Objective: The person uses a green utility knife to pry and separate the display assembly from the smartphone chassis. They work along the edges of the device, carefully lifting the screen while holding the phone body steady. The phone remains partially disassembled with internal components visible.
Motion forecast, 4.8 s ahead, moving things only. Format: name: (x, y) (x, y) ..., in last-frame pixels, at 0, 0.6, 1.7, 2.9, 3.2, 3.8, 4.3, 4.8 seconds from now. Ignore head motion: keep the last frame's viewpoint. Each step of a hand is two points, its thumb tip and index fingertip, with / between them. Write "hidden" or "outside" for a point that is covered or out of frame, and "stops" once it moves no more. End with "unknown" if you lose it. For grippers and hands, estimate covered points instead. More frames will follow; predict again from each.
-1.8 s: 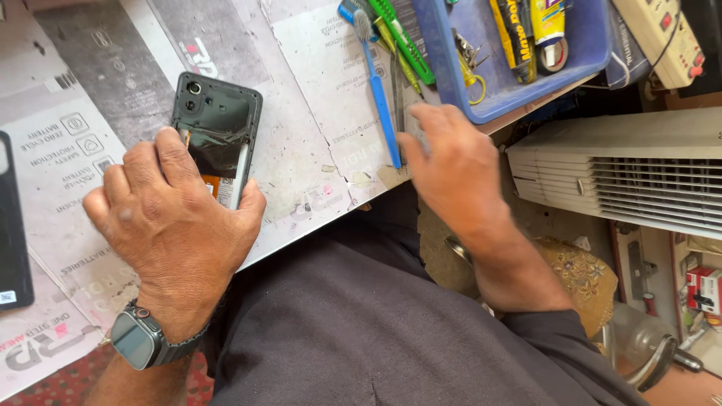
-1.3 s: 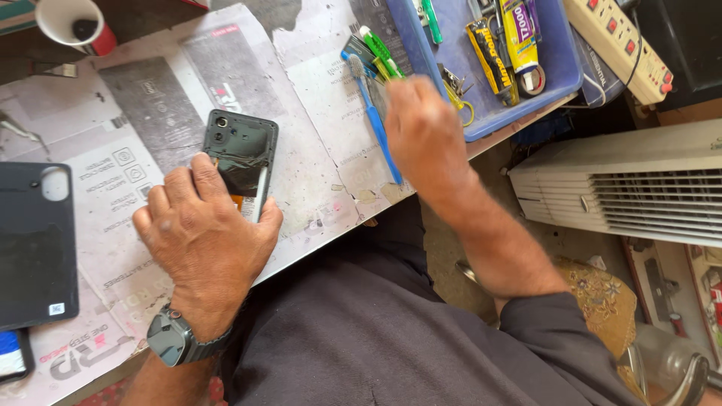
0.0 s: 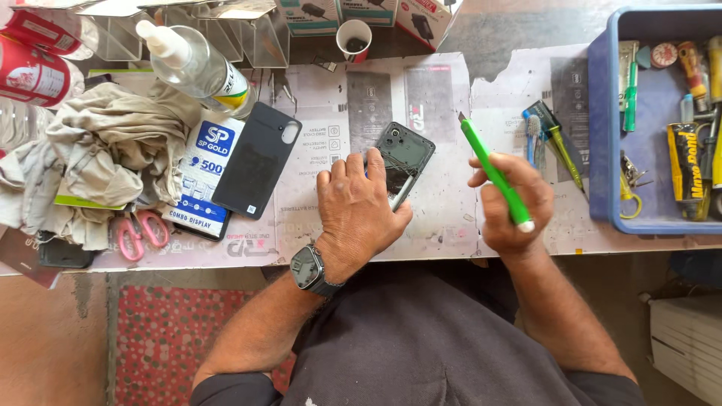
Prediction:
green utility knife: (496, 175) (478, 183) (477, 183) (456, 158) (456, 159) (459, 181) (462, 176) (446, 187)
dark phone chassis frame: (393, 174) (382, 162) (384, 157) (387, 154) (390, 150) (380, 150) (373, 146) (370, 144)
left hand: (403, 206)/(368, 151) (392, 199)/(357, 144) (396, 179)/(372, 138) (401, 174)/(376, 134) (403, 170)/(378, 136) (385, 161)/(373, 137) (373, 156)/(371, 136) (370, 154)/(371, 137)
right hand: (487, 180)/(493, 158) (462, 185)/(476, 173) (453, 203)/(464, 176) (449, 169)/(447, 161) (452, 169)/(446, 161) (457, 193)/(463, 187) (458, 186)/(454, 179) (446, 197)/(441, 197)

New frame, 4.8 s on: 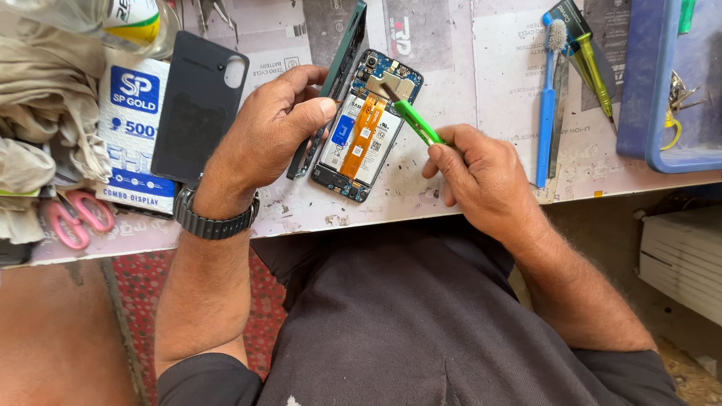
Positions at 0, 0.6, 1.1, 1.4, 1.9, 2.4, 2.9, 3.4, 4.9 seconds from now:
green utility knife: (433, 140) (415, 147) (413, 147) (414, 146) (417, 147) (416, 147) (428, 137) (464, 113) (461, 115)
dark phone chassis frame: (331, 90) (335, 98) (338, 95) (341, 96) (343, 95) (342, 95) (333, 88) (279, 88) (201, 90)
left hand: (327, 106)/(334, 79) (335, 116)/(337, 82) (338, 115)/(337, 80) (341, 114)/(339, 80) (344, 116)/(338, 79) (343, 114)/(339, 79) (325, 102)/(341, 80) (245, 113)/(315, 80) (156, 100)/(143, 89)
right hand: (435, 151)/(430, 149) (414, 153)/(409, 135) (417, 151)/(407, 139) (419, 148)/(405, 144) (424, 144)/(409, 148) (425, 142)/(410, 147) (437, 142)/(422, 136) (474, 132)/(464, 107) (469, 133)/(462, 106)

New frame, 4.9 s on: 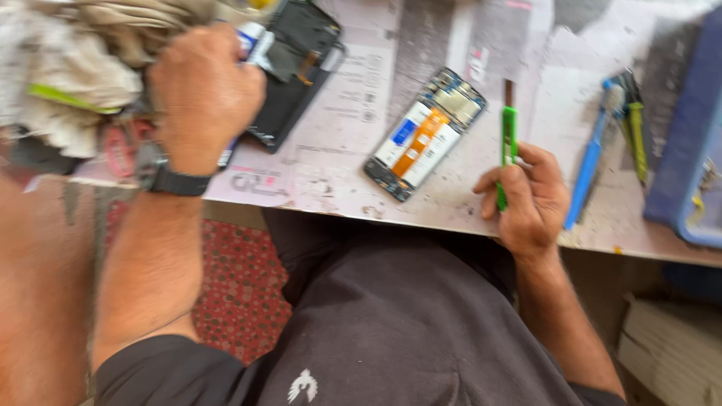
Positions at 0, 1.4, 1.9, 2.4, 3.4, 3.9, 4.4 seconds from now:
green utility knife: (508, 152) (505, 160) (506, 161) (507, 162) (473, 164) (458, 171) (463, 167)
smartphone body with exposed battery and circuit board: (425, 134) (430, 131) (432, 128) (432, 130) (438, 173) (441, 177) (441, 185)
dark phone chassis frame: (284, 70) (258, 102) stops
left hand: (243, 66)/(235, 53) (432, 176)/(398, 107) (436, 169)/(401, 126) (425, 149)/(406, 122) (426, 185)/(419, 163) (434, 192)/(427, 166) (431, 194)/(425, 177)
right hand: (511, 169)/(510, 145) (507, 177)/(507, 156) (508, 177)/(509, 157) (510, 178)/(511, 156) (447, 161)/(457, 149) (447, 162)/(457, 160) (446, 161)/(458, 162)

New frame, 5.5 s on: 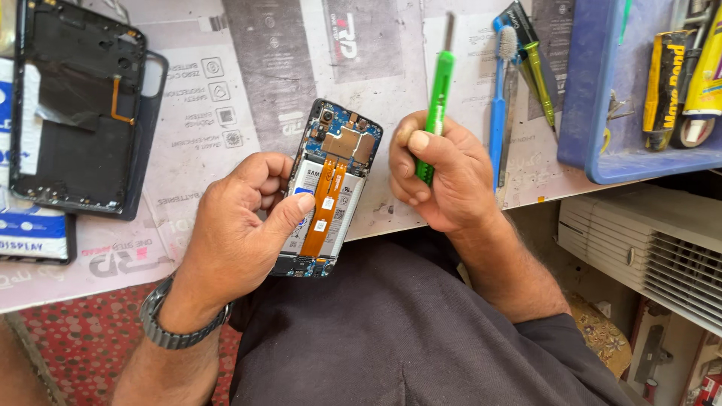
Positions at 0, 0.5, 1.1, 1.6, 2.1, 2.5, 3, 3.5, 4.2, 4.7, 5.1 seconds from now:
green utility knife: (435, 115) (446, 118) (438, 116) (457, 130) (450, 165) (450, 199) (443, 163) (449, 150) (451, 134) (443, 157) (442, 150)
smartphone body with exposed battery and circuit board: (328, 188) (333, 196) (332, 195) (318, 165) (304, 160) (304, 147) (314, 148) (315, 148) (318, 153) stops
left hand: (308, 197)/(308, 179) (310, 203)/(314, 184) (310, 200)/(315, 181) (293, 177)/(296, 164) (283, 161)/(295, 135) (292, 141)/(293, 142) (307, 149)/(309, 110) (320, 148)/(311, 116) (326, 155)/(317, 123) (325, 155)/(314, 124) (328, 157)/(321, 123)
right hand: (424, 136)/(408, 139) (397, 147)/(409, 129) (391, 144)/(403, 121) (443, 149)/(429, 123) (445, 187)/(465, 114) (443, 204)/(415, 166) (417, 170)/(422, 146) (424, 155)/(430, 127) (435, 142)/(428, 118) (411, 156)/(415, 135) (416, 155)/(419, 130)

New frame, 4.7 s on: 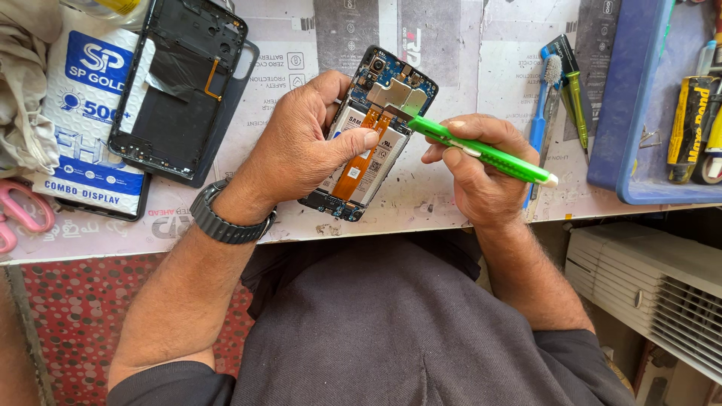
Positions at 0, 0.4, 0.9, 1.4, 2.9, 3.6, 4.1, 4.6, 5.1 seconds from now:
green utility knife: (477, 150) (477, 144) (505, 155) (494, 164) (472, 204) (475, 206) stops
smartphone body with exposed battery and circuit board: (369, 134) (370, 134) (370, 134) (369, 131) (359, 119) stops
left hand: (376, 135)/(369, 109) (379, 137)/(375, 109) (376, 134)/(373, 108) (372, 131)/(370, 101) (343, 123)/(346, 113) stops
right hand: (448, 149)/(455, 128) (453, 147)/(458, 125) (481, 158)/(487, 133) (464, 160)/(475, 142) (450, 206)/(455, 185) stops

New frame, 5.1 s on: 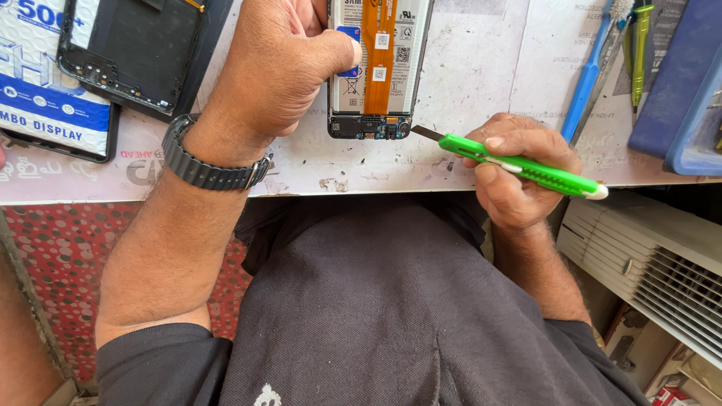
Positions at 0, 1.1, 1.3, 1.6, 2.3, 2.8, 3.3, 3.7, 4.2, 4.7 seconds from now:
green utility knife: (517, 165) (476, 190) (459, 197) (442, 203) (488, 194) (520, 112) (528, 69) (523, 65) (525, 74) (547, 113)
smartphone body with exposed battery and circuit board: (379, 39) (379, 39) (375, 36) (367, 38) (371, 39) (380, 41) (381, 43) (376, 45) (382, 55) (381, 64)
left hand: (355, 48)/(364, 36) (356, 43)/(363, 45) (355, 36)/(367, 28) (349, 42)/(365, 20) (350, 39)/(368, 24) (356, 43)/(369, 44) (357, 44)/(363, 50) (363, 41)/(370, 41) (377, 41)/(354, 28) (391, 42)/(350, 33)
right hand: (481, 161)/(492, 141) (449, 171)/(445, 168) (432, 185)/(433, 181) (418, 189)/(416, 188) (459, 179)/(469, 174) (511, 96)/(509, 82) (555, 73)/(531, 62) (471, 101)/(490, 78) (521, 101)/(511, 70) (516, 106)/(543, 94)

